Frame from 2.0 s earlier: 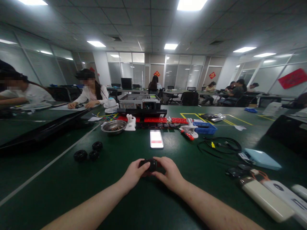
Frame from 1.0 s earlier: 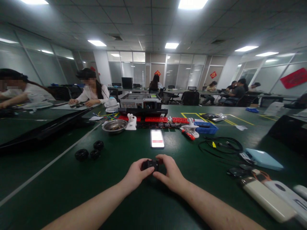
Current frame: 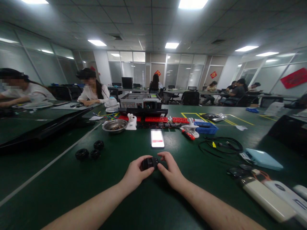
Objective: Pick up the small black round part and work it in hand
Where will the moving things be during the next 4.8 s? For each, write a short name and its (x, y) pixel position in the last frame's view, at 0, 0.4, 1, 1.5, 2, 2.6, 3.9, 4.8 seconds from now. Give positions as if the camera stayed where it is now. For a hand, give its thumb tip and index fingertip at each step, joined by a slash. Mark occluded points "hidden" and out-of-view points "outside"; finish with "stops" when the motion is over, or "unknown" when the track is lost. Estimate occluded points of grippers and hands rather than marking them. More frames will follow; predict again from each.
left hand: (153, 168)/(153, 158) (155, 174)/(154, 159) (153, 171)/(153, 158) (153, 164)/(152, 158) (153, 173)/(155, 159) (151, 161)/(153, 158) (155, 176)/(157, 161) (154, 171)/(153, 157)
right hand: (158, 164)/(157, 157) (160, 161)/(158, 166) (159, 161)/(157, 163) (155, 169)/(156, 164) (159, 161)/(158, 168) (156, 171)/(154, 156) (160, 161)/(160, 172) (157, 164)/(156, 168)

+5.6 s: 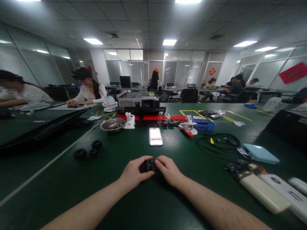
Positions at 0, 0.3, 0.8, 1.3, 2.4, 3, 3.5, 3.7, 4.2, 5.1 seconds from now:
left hand: (152, 172)/(153, 158) (151, 163)/(151, 158) (152, 171)/(152, 157) (148, 157)/(151, 161) (149, 163)/(150, 156) (149, 163)/(144, 146) (150, 167)/(144, 145) (151, 171)/(148, 147) (149, 161)/(144, 147) (151, 169)/(149, 149)
right hand: (155, 161)/(154, 165) (153, 168)/(153, 160) (156, 160)/(157, 169) (154, 170)/(150, 155) (153, 167)/(151, 153) (153, 167)/(150, 157) (155, 164)/(155, 149) (159, 155)/(155, 151) (154, 170)/(151, 153) (154, 164)/(153, 163)

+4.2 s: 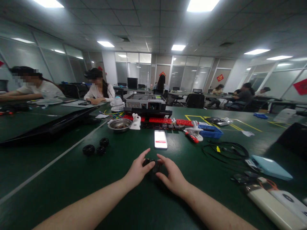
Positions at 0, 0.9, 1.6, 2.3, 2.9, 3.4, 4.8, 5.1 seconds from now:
left hand: (155, 162)/(150, 149) (157, 171)/(155, 151) (156, 173)/(156, 152) (156, 169)/(155, 151) (155, 162)/(152, 152) (156, 172)/(155, 152) (155, 161)/(157, 163) (157, 169)/(158, 160)
right hand: (159, 172)/(158, 155) (160, 166)/(159, 166) (162, 162)/(162, 172) (159, 166)/(158, 163) (158, 175)/(156, 157) (160, 166)/(159, 168) (157, 176)/(157, 162) (158, 172)/(158, 158)

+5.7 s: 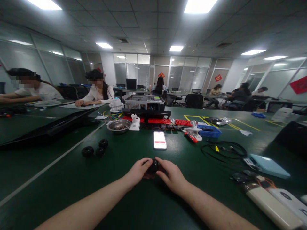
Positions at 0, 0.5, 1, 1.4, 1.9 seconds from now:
left hand: (153, 160)/(156, 161) (156, 175)/(158, 161) (155, 163)/(155, 160) (157, 177)/(158, 159) (156, 167)/(160, 162)
right hand: (158, 172)/(155, 159) (159, 165)/(159, 173) (158, 171)/(156, 159) (159, 167)/(159, 170) (159, 171)/(157, 159)

